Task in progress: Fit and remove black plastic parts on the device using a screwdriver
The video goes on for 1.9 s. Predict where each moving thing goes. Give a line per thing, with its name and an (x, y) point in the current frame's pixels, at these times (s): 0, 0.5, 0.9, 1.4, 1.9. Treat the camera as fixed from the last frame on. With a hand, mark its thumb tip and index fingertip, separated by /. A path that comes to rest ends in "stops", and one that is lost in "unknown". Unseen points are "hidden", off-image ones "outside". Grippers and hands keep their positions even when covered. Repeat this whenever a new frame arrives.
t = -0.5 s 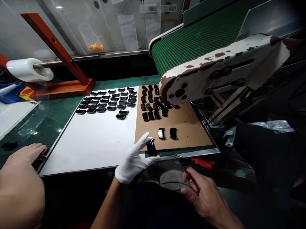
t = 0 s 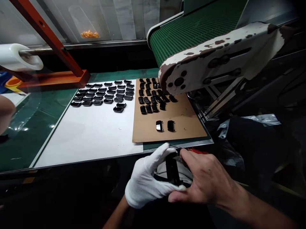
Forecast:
glossy black plastic part: (172, 169) (172, 168) (171, 164) (169, 163) (159, 155)
thin dark metal hand tool: (182, 158) (180, 157) (178, 158) (182, 161) (192, 123)
left hand: (183, 192)/(167, 143) (183, 182)/(169, 145) (180, 178)/(168, 146) (180, 180)/(163, 141) (167, 166)/(155, 138)
right hand: (167, 200)/(184, 169) (172, 194)/(181, 167) (170, 186)/(179, 168) (167, 186)/(182, 175) (190, 124)/(191, 120)

